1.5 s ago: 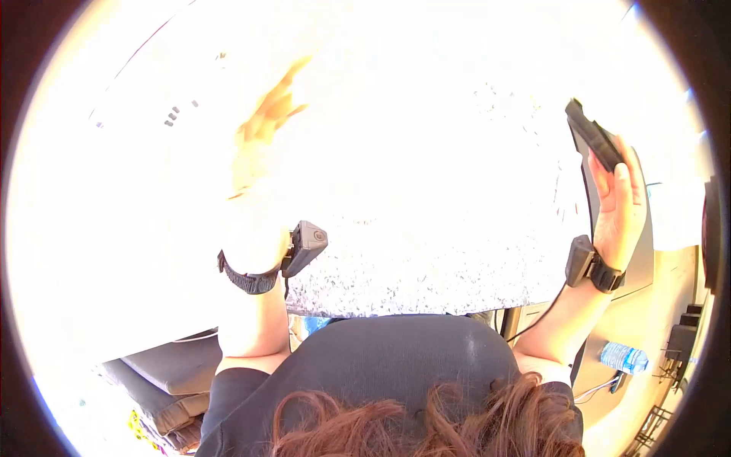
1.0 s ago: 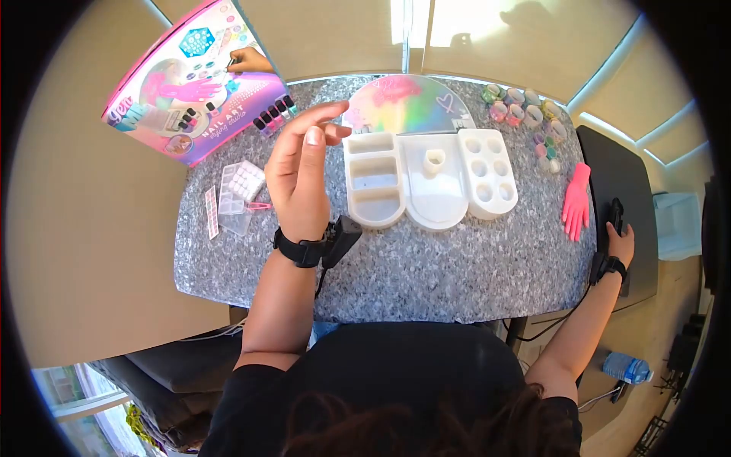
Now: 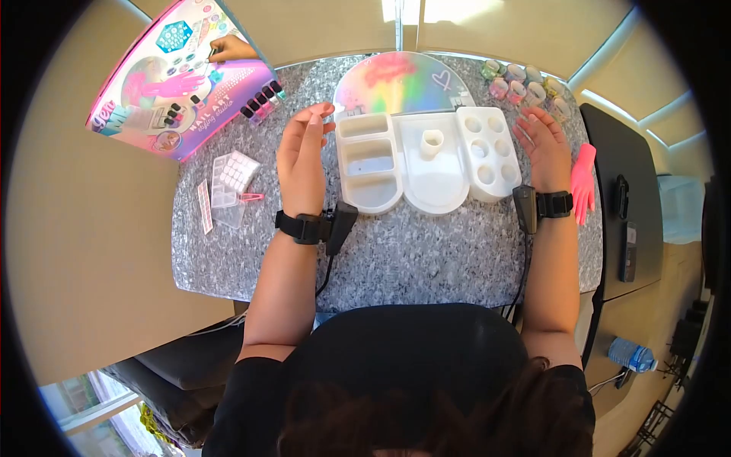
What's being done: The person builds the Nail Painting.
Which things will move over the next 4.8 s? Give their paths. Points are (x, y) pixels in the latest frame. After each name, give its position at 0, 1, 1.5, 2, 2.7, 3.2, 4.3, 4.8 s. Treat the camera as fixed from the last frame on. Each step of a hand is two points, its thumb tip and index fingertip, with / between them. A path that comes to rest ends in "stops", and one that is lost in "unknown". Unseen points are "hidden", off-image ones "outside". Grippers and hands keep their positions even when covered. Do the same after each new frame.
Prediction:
purple glitter pot: (564, 137) (564, 137) (564, 137) (564, 137) (512, 82) (466, 67) (451, 79) (451, 79)
green glitter pot: hidden hidden hidden hidden hidden hidden (521, 85) (494, 74)
left hand: (314, 119)/(325, 110) (272, 121)/(295, 145) (262, 114)/(283, 145) (271, 103)/(293, 121) (311, 83)/(322, 93) (353, 94)/(354, 87) (330, 71)/(347, 70) (379, 99)/(371, 79)
right hand: (534, 117)/(529, 106) (547, 122)/(544, 116) (564, 121)/(549, 115) (537, 100)/(524, 96) (516, 85)/(519, 81) (478, 81)/(476, 71) (522, 91)/(521, 84) (496, 81)/(495, 71)

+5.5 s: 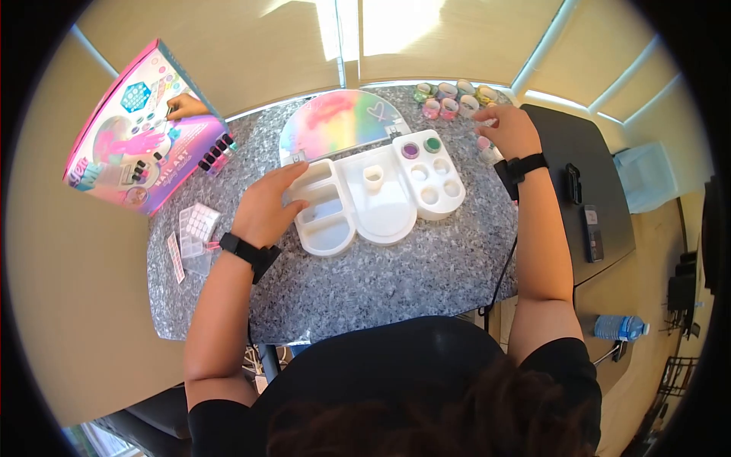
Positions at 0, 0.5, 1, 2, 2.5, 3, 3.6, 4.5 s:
pink glitter pot: (483, 142) (472, 133) (418, 161) stops
turquoise glitter pot: hidden hidden (483, 133) (437, 154) stops
silver glitter pot: hidden hidden (483, 146) hidden hidden (455, 151) (422, 180) (351, 89)
white glitter pot: hidden hidden (490, 140) (490, 140) (490, 140) (490, 140) (490, 140) (446, 165)
left hand: (304, 202)/(308, 163) (302, 193)/(303, 155) (302, 185)/(304, 155) stops
right hand: (476, 131)/(477, 117) (468, 137)/(471, 128) (417, 168)/(418, 158) (439, 159)/(438, 146) (464, 135)/(463, 129) (457, 156)/(456, 136) (419, 182)/(416, 152) (453, 169)/(453, 153)

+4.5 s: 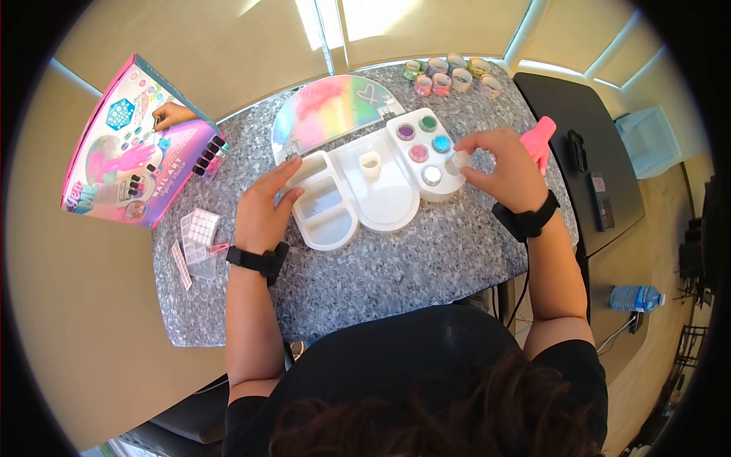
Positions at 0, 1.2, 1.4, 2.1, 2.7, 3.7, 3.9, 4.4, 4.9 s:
white glitter pot: (460, 160) (442, 177) (435, 176) hidden hidden hidden hidden hidden hidden
purple nail polish bottle: (201, 173) (201, 173) (201, 173) (247, 99) (261, 106) (255, 98) stops
pink nail polish bottle: (207, 166) (207, 166) (207, 166) (207, 166) (207, 166) (204, 94) (200, 92) (264, 93) (266, 103)
left hand: (299, 188)/(299, 156) (214, 207)/(199, 187) (190, 178)/(176, 171) (238, 99)/(234, 97) (263, 112)/(256, 105) (209, 93)/(202, 94) (207, 88)/(201, 89) (271, 96)/(269, 86) (271, 109)/(267, 98)
right hand: (466, 161)/(465, 143) (448, 185)/(449, 167) (441, 182)/(443, 166) (361, 104)/(354, 79) stops

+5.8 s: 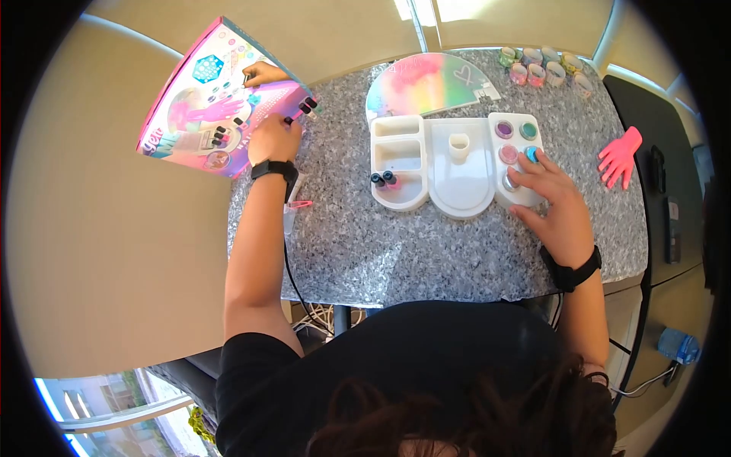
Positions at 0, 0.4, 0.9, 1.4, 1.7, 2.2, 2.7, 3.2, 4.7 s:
light pink nail polish bottle: (290, 122) (384, 175) (402, 175) (396, 159) stops
hot pink nail polish bottle: (308, 111) (308, 111) (308, 111) (308, 111) (302, 108) (401, 187) (410, 174) (406, 155) (406, 155)
mint nail polish bottle: (314, 106) (314, 106) (314, 106) (314, 106) (314, 106) (314, 106) (314, 106) (307, 99) (391, 171)
left hand: (297, 120)/(285, 119) (374, 175)/(370, 161) (404, 179)/(397, 163) (312, 105)/(296, 93) (310, 109)/(296, 103) (396, 192)/(398, 177) (412, 178)/(408, 169) (316, 94)/(302, 88) (390, 207)/(355, 148)

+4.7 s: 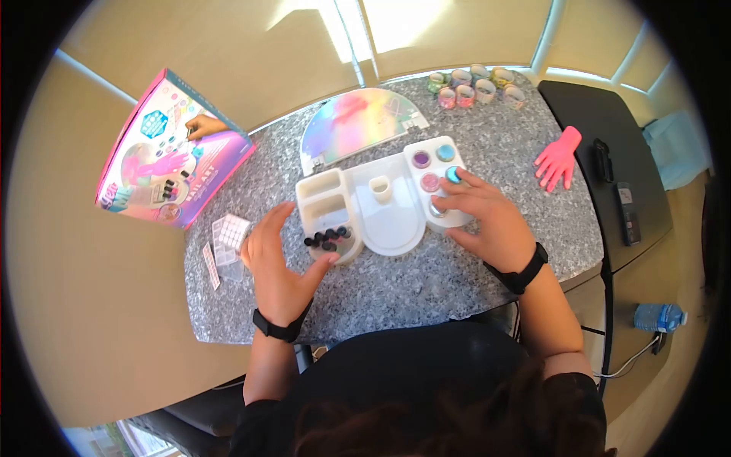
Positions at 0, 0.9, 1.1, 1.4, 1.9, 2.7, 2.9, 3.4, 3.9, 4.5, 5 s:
green nail foil roll: (437, 82) (437, 82) (423, 74) (421, 75) (435, 195) (422, 206) (428, 232) (426, 259) (437, 258) (437, 243) (437, 229)
silver nail foil roll: (460, 79) (440, 71) (437, 70) (441, 97) (449, 180) (440, 207) (451, 210) (443, 225) (450, 219) (438, 221) (441, 214)
left hand: (329, 259)/(289, 208) (297, 261)/(255, 218) (291, 256)/(258, 218) (289, 256)/(264, 221) (285, 254)/(282, 232) (388, 254)/(393, 222) (404, 251)/(408, 217) (407, 259)/(420, 234) (421, 268)/(426, 247) (420, 246)/(430, 221) (413, 241)/(418, 230)
right hand: (456, 228)/(442, 198) (450, 64)/(439, 65) (440, 60)/(431, 64) (431, 67)/(426, 66) (461, 177)/(454, 174) (447, 214)/(437, 206) (456, 231)/(443, 226) (452, 247)/(438, 242) (460, 238)/(449, 233) (451, 239)/(447, 231) (456, 251)/(462, 241)

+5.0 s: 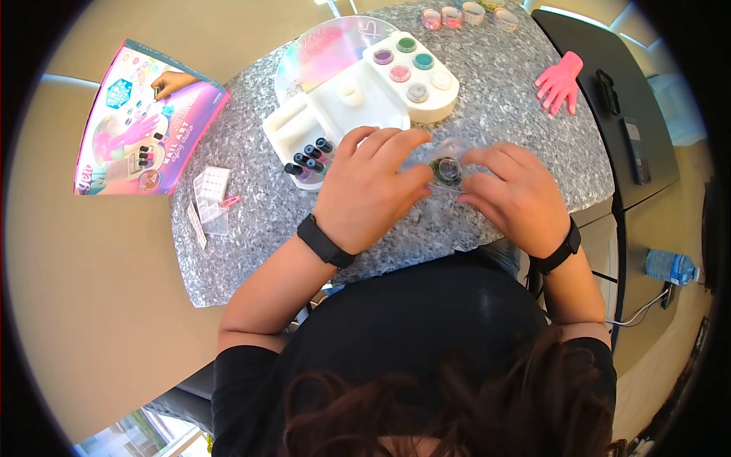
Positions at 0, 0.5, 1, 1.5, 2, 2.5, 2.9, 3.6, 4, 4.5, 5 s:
green nail foil roll: (445, 173) (447, 169) (444, 161) (444, 172) (434, 182) (424, 187) (428, 174) stops
silver nail foil roll: (450, 154) (458, 158) (446, 149) (454, 163) (446, 179) (431, 182) (431, 172) stops
light blue nail foil roll: outside outside outside outside outside outside outside hidden hidden outside (383, 107)
left hand: (419, 187)/(424, 174) (419, 183)/(418, 165) (434, 181)/(425, 143) (442, 187)/(442, 149) (439, 189)/(447, 143) (414, 174)/(428, 126) (403, 177)/(406, 125) (371, 198)/(376, 165) (352, 184)/(359, 154) (367, 185)/(375, 153) (372, 115)/(339, 57)
right hand: (470, 198)/(477, 186) (472, 198)/(483, 188) (462, 203)/(471, 193) (463, 202)/(471, 191) (460, 200)/(460, 164) (449, 206)/(436, 180) (447, 199)/(446, 178) outside outside outside (417, 112)/(387, 84)

